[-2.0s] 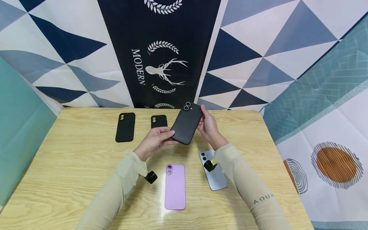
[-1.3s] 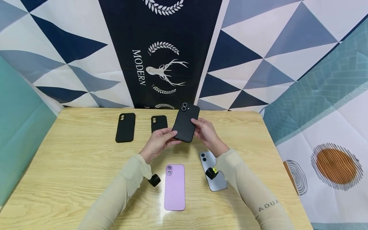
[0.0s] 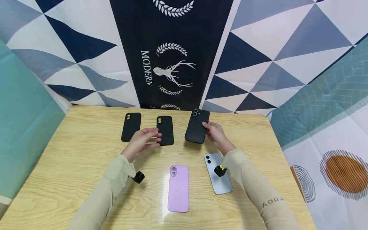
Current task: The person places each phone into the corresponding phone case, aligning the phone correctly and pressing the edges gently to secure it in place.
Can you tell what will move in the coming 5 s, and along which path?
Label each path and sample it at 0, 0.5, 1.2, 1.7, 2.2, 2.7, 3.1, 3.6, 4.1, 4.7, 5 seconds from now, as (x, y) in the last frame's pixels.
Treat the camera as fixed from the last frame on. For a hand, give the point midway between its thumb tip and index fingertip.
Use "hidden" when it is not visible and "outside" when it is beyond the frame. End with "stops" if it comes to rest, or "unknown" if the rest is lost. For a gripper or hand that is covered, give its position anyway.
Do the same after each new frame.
left hand: (164, 130) (150, 127) (142, 128) (138, 129) (134, 127) (129, 126) (129, 125) (130, 126) (131, 126) (133, 127) (134, 128)
right hand: (209, 123) (212, 123) (212, 123) (213, 124) (216, 123) (216, 124) (214, 126) stops

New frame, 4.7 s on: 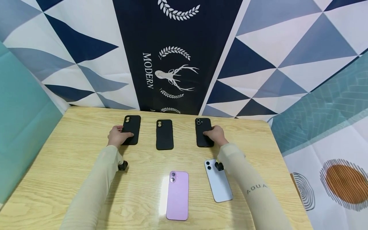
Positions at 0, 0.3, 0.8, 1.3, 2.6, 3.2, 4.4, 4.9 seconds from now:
black phone case: (131, 130) (131, 130) (131, 130) (131, 130) (131, 130) (131, 131) (132, 131) (138, 135)
light blue phone: (219, 181) (219, 181) (219, 181) (219, 181) (218, 179) (219, 180) (219, 178) (218, 172)
left hand: (133, 130) (133, 130) (132, 130) (132, 131) (132, 132) (129, 132) (129, 134) (136, 137)
right hand: (214, 131) (215, 131) (219, 134) (225, 148) (223, 174) (223, 173) (225, 169) (223, 162)

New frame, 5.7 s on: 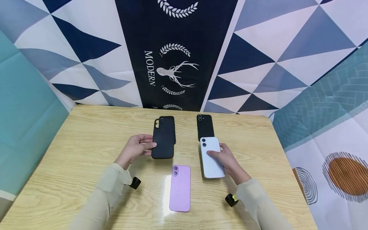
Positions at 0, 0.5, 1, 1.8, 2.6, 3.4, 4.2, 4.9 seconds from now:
black phone case: (163, 138) (178, 142) (188, 145) (199, 148) (203, 149) (205, 149) stops
light blue phone: (212, 157) (211, 154) (210, 153) (214, 152) (216, 152) (217, 152) (217, 153) (207, 150)
left hand: (160, 141) (175, 145) (186, 148) (197, 150) (201, 151) (203, 152) stops
right hand: (218, 149) (216, 145) (216, 141) (219, 135) (218, 135) stops

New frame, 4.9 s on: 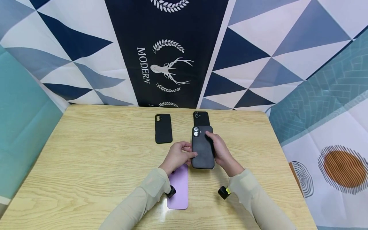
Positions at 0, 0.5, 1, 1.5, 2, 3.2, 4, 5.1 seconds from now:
black phone case: (203, 148) (203, 148) (202, 148) (203, 149) (206, 158) (203, 163) (196, 146) (191, 138)
light blue phone: (203, 148) (203, 148) (202, 148) (203, 149) (206, 158) (203, 163) (196, 146) (191, 138)
left hand: (201, 151) (201, 151) (201, 150) (200, 146) (196, 141) (196, 149) (185, 139) (178, 134)
right hand: (211, 133) (210, 138) (209, 139) (209, 140) (206, 149) (202, 153) (213, 142) (211, 148)

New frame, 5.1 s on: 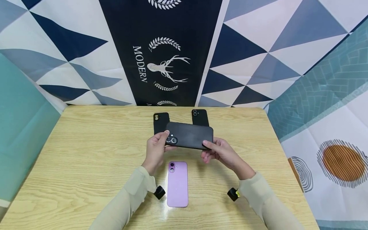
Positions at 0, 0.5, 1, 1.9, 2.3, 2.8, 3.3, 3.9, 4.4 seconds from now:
black phone case: (189, 136) (182, 134) (174, 130) (173, 129) (170, 129) (173, 131) (173, 135) (174, 137) (173, 130)
light blue phone: (189, 136) (182, 134) (174, 130) (173, 129) (170, 129) (173, 131) (173, 135) (174, 137) (173, 130)
left hand: (176, 133) (169, 132) (161, 131) (159, 130) (156, 130) (160, 129) (161, 131) (161, 127) (177, 137)
right hand: (209, 145) (207, 142) (199, 139) (199, 137) (193, 140) (193, 140) (195, 136) (195, 133) (193, 130)

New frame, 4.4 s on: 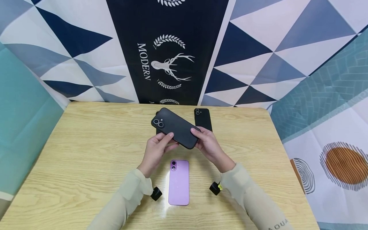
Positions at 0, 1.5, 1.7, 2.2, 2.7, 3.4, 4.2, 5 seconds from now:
black phone case: (176, 128) (180, 141) (181, 135) (180, 127) (180, 127) (183, 126) stops
light blue phone: (176, 128) (180, 141) (181, 135) (180, 127) (180, 127) (183, 126) stops
right hand: (196, 129) (201, 126) (204, 124) (204, 125) (209, 126) (198, 134) (190, 137) (184, 140)

